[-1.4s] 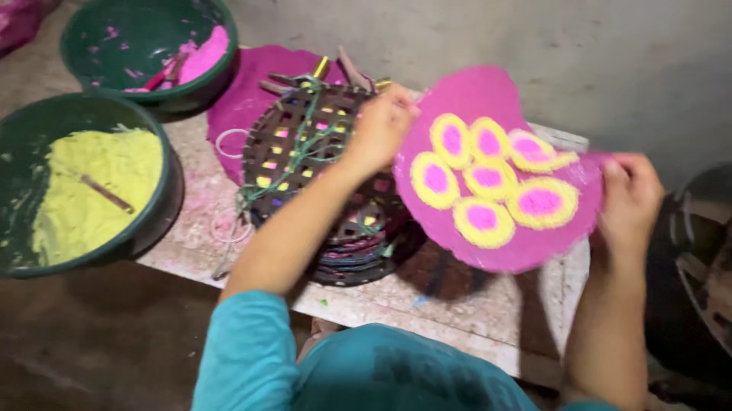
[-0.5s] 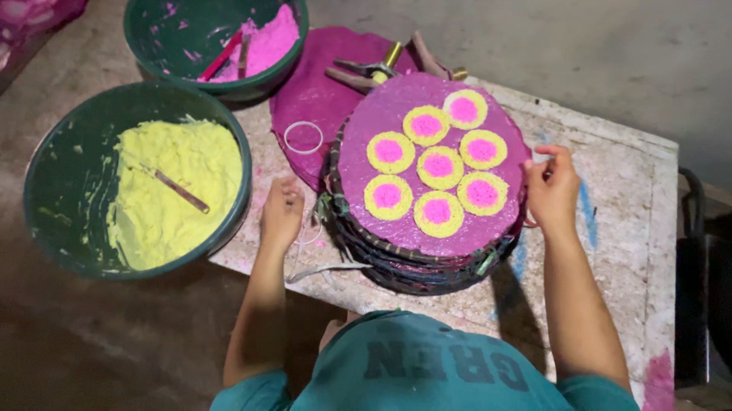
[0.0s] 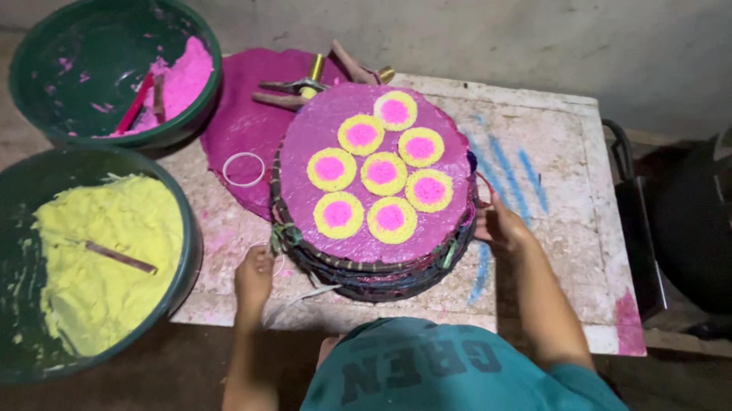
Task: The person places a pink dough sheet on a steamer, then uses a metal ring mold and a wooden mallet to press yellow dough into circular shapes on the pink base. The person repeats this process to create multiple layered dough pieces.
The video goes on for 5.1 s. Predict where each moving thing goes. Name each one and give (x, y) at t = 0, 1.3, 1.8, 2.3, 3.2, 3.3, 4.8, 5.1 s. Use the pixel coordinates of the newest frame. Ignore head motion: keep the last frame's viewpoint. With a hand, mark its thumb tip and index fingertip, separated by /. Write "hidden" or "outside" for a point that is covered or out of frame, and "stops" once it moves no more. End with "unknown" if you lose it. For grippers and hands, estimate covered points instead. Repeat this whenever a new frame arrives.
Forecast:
pink sheet with yellow and pink dough rounds: (375, 174) (411, 169) outside outside outside outside outside outside
stack of woven steamer trays with string handles: (373, 251) (415, 266) outside outside outside outside outside outside
left hand: (268, 255)/(265, 247) (315, 196)/(329, 164) outside outside outside outside outside/(710, 263) outside
right hand: (491, 185)/(469, 208) (552, 30)/(543, 27) unknown

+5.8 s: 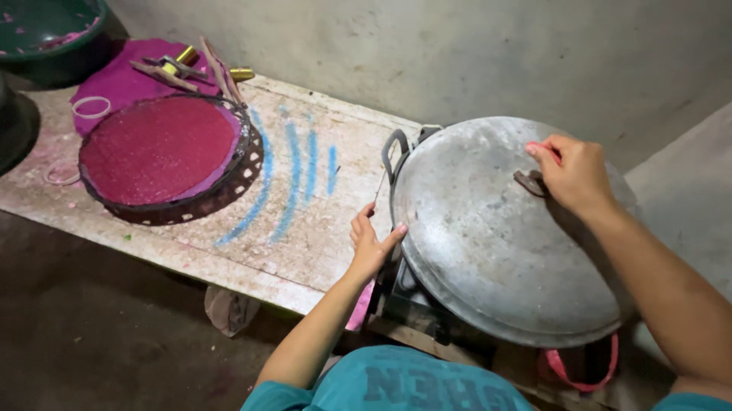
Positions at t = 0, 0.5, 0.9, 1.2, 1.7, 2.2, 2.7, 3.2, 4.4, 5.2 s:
large metal lid: (512, 228) (500, 221) (499, 235) (437, 201) hidden hidden hidden hidden hidden hidden
dark woven tray with red liner: (164, 154) (164, 154) (164, 154) (164, 154) (164, 154) (136, 161) (96, 152) (68, 137) stops
plain round pink plastic sheet: (137, 74) (137, 74) (137, 74) (137, 74) (137, 74) (137, 74) (137, 74) (137, 74) (109, 91) (102, 83)
thick white ring mold: (91, 107) (91, 107) (91, 107) (91, 107) (91, 107) (91, 107) (91, 107) (75, 118) (88, 128) (89, 119)
left hand: (405, 230)/(370, 204) (401, 216)/(371, 195) (391, 218)/(373, 202) (246, 279)/(232, 266) (57, 333)/(61, 320) (37, 306)/(41, 297) (33, 200)/(25, 184) outside outside outside
right hand: (531, 145)/(542, 152) (521, 139)/(532, 144) (519, 155)/(532, 147) (442, 240)/(444, 210) (165, 237)/(165, 223) (184, 172)/(196, 165) (126, 151)/(129, 147) (67, 122)/(72, 122) (62, 149)/(71, 127) (72, 127)/(76, 120)

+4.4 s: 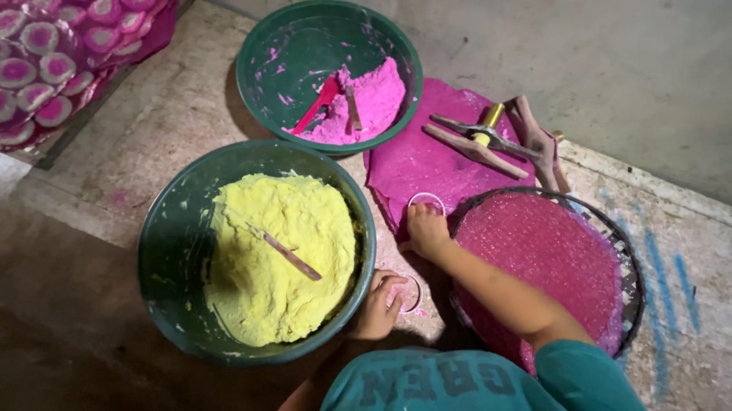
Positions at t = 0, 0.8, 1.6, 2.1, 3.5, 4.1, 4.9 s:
plain round pink plastic sheet: (446, 160) (442, 150) (434, 167) (682, 111) (564, 263) (590, 267) (563, 267)
thick white ring mold: (426, 207) (434, 200) (487, 68) (705, 101) (541, 311) (689, 280) (507, 282)
left hand: (400, 297)/(404, 282) (402, 306)/(406, 292) (500, 298)/(487, 281) (464, 301)/(461, 288) (464, 300)/(450, 282) (501, 270)/(487, 232) (409, 272)/(399, 252)
right hand: (405, 236)/(414, 208) (430, 216)/(431, 206) (491, 102)/(498, 89) outside (545, 322)/(538, 316) (688, 274)/(676, 278) (537, 225)/(539, 231)

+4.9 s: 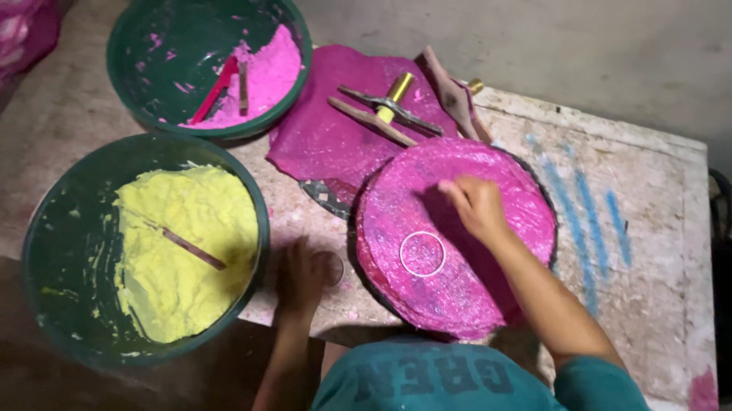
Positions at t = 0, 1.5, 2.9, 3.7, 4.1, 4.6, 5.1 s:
thick white ring mold: (422, 253) (362, 181) (354, 179) (354, 179) (354, 179) (354, 179) (351, 166)
thin white ring mold: (325, 269) (422, 262) (422, 262) (422, 262) (422, 258) (315, 262) (309, 253)
wooden dough press with brass barrel: (384, 114) (607, 242) (429, 243) (454, 241) (566, 235) (600, 261) (582, 288)
left hand: (321, 258)/(310, 239) (349, 178)/(334, 169) (354, 198)/(369, 209) (375, 195)/(398, 202) (428, 286)/(411, 227) (334, 264)/(294, 233) (360, 195)/(357, 191)
right hand: (446, 191)/(452, 196) (599, 300)/(577, 281) (467, 253)/(473, 271) (499, 250)/(503, 264) (614, 281)/(559, 277) (631, 316)/(569, 296) (597, 341)/(543, 317)

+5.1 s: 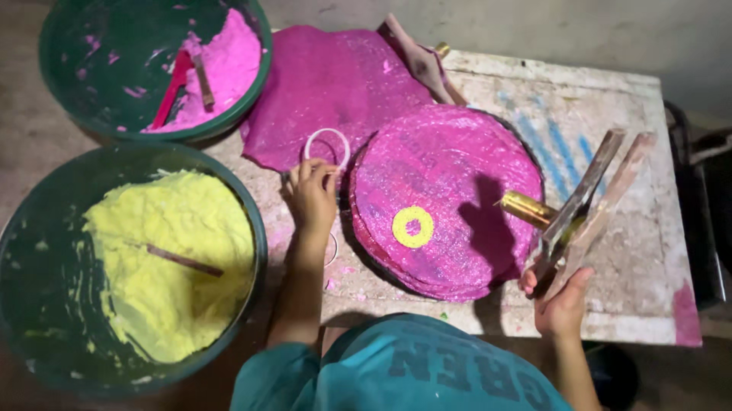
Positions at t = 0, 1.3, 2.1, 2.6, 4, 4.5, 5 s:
thick white ring mold: (327, 150) (347, 158) stops
wooden dough press with brass barrel: (575, 225) outside outside outside outside (49, 275) (14, 281)
wooden-handled spatula with yellow dough: (175, 258) (175, 258) (175, 258) (75, 228) (43, 281) outside outside
left hand: (342, 177)/(338, 174) outside/(345, 394) outside outside outside (82, 291)/(36, 258) (66, 304)/outside
right hand: (595, 270)/(541, 259) outside (38, 249)/(11, 222) (104, 216)/(86, 225) (77, 272)/(70, 266) (46, 300)/(39, 289) (48, 304)/(37, 289)

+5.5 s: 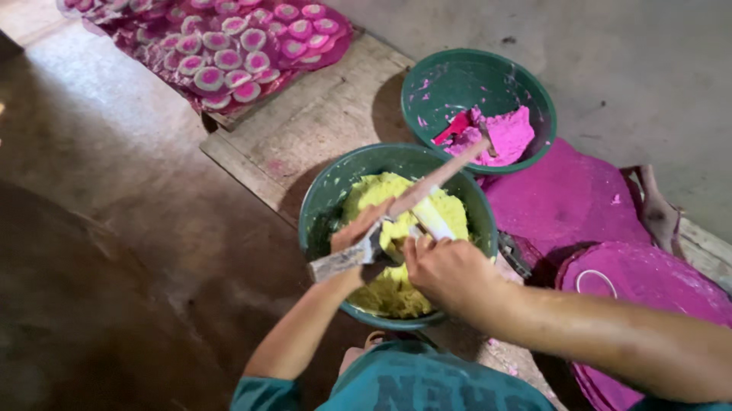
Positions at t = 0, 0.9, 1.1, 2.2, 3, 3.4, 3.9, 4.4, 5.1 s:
dark woven tray with red liner: (646, 337) (646, 337) (646, 337) (646, 337) (616, 362) (640, 379) stops
plain round pink plastic sheet: (652, 320) (652, 320) (652, 320) (652, 320) (619, 358) (645, 375) stops
thick white ring mold: (596, 288) (596, 288) (596, 288) (596, 288) (596, 288) (606, 353) (591, 354) stops
wooden dough press with brass barrel: (392, 228) (378, 205) (365, 186) (465, 339) outside outside (687, 387) (662, 353) (642, 330)
wooden-handled spatula with yellow dough: (406, 243) (427, 231) (408, 256) hidden (377, 305) stops
left hand: (399, 260)/(390, 203) (388, 224)/(371, 183) (373, 206)/(352, 173) (466, 347)/(474, 338) (548, 322)/(534, 294) (588, 374)/(603, 371) (632, 273)/(688, 291) (602, 258)/(621, 260) (585, 249)/(601, 259)
right hand: (432, 261)/(418, 237) (443, 251)/(438, 227) (431, 275)/(420, 254) (514, 369)/(514, 326) outside outside outside (726, 394)/outside (687, 368)/(667, 396)

